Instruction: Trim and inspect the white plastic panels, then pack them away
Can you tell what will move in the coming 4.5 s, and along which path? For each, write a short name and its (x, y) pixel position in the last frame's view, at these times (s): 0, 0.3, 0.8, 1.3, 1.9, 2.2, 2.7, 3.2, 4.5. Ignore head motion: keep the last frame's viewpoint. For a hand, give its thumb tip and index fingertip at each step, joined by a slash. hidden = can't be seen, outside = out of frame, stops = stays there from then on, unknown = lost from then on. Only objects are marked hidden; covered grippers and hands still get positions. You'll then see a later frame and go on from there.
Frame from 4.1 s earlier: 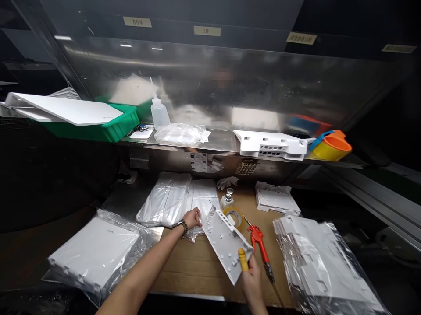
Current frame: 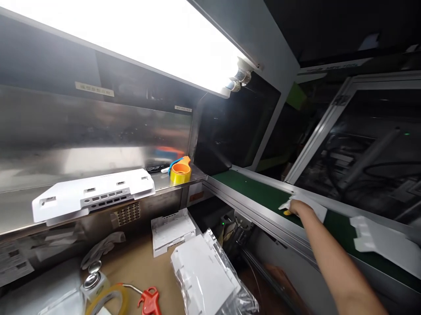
white plastic panel: (307, 207) (296, 196) outside hidden hidden hidden hidden outside outside
right hand: (284, 201)/(288, 199) (303, 189)/(305, 184) outside/(126, 302) outside outside outside outside outside/(113, 296) outside

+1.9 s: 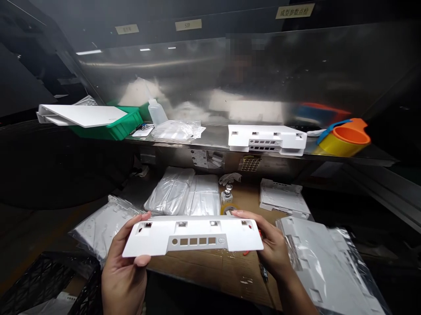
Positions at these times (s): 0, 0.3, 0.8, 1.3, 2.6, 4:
white plastic panel: (194, 234) (198, 234) (203, 239) (203, 234) (199, 237) (162, 223)
left hand: (144, 250)/(142, 218) (150, 261)/(143, 220) (136, 288)/(120, 223) (132, 254)/(152, 230) (153, 229)/(159, 223) (148, 240)/(146, 233)
right hand: (246, 227)/(238, 215) (247, 229)/(241, 218) (254, 238)/(246, 224) (265, 240)/(269, 216) (257, 256)/(249, 239) (227, 212)/(230, 209)

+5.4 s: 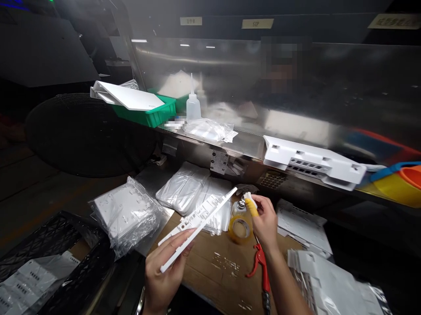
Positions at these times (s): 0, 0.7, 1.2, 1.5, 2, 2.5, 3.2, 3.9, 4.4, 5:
white plastic panel: (197, 227) (207, 238) (205, 243) (212, 238) (222, 242) (215, 231) (203, 221) (194, 229) (181, 248) (187, 264)
small white wiping cloth: (247, 197) (237, 232) (246, 228) (276, 232) (337, 241) (244, 237) (250, 238) (256, 240) (249, 255) (252, 219)
left hand: (188, 245)/(193, 233) (197, 259)/(214, 251) (199, 265)/(216, 259) (203, 261)/(216, 255) (201, 253)/(202, 244) (188, 242)/(181, 206) (187, 216)/(187, 197) (159, 224)/(178, 204) (133, 232)/(158, 232) (144, 261)/(163, 229)
right hand: (250, 205)/(247, 198) (241, 235)/(236, 233) (251, 232)/(247, 232) (238, 244)/(232, 242) (337, 238)/(343, 233) (246, 246)/(240, 237) (191, 286)/(181, 283) (263, 251)/(258, 243) (256, 260)/(249, 255) (261, 225)/(253, 223)

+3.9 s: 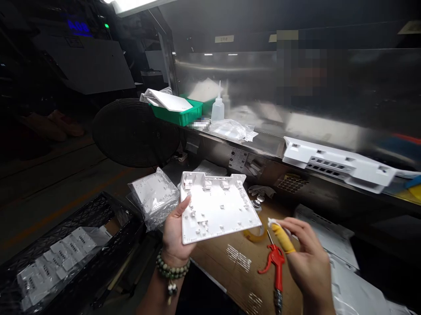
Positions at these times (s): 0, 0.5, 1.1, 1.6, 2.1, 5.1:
white plastic panel: (217, 207) (208, 217) (207, 238) (212, 236) (225, 227) (101, 305)
small white wiping cloth: (272, 223) (264, 234) (268, 204) (261, 207) (256, 214) hidden
left hand: (191, 197)/(204, 186) (172, 200)/(195, 197) (176, 226)/(189, 208) (202, 231)/(196, 207) (232, 231)/(227, 208) outside/(99, 314)
right hand: (278, 234)/(273, 226) (270, 240)/(264, 234) (277, 209)/(270, 206) (267, 216)/(263, 211) (253, 219)/(253, 215) unknown

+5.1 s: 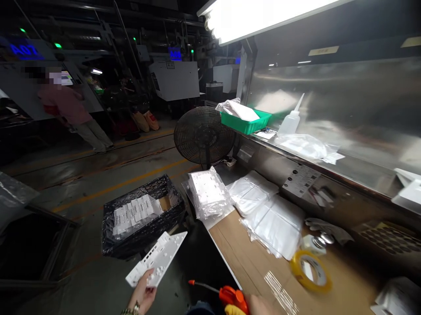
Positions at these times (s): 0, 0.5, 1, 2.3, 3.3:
white plastic panel: (158, 258) (150, 234) (248, 264) (314, 288) (300, 268)
left hand: (155, 267)/(155, 264) (155, 249)/(153, 241) (235, 251)/(236, 243) (274, 235)/(272, 231) (279, 226)/(288, 223)

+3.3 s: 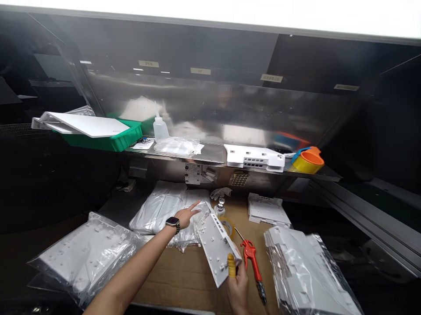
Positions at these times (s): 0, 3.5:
left hand: (196, 220)/(200, 211) outside/(149, 245)
right hand: (229, 258)/(233, 244) (256, 240)/(253, 228)

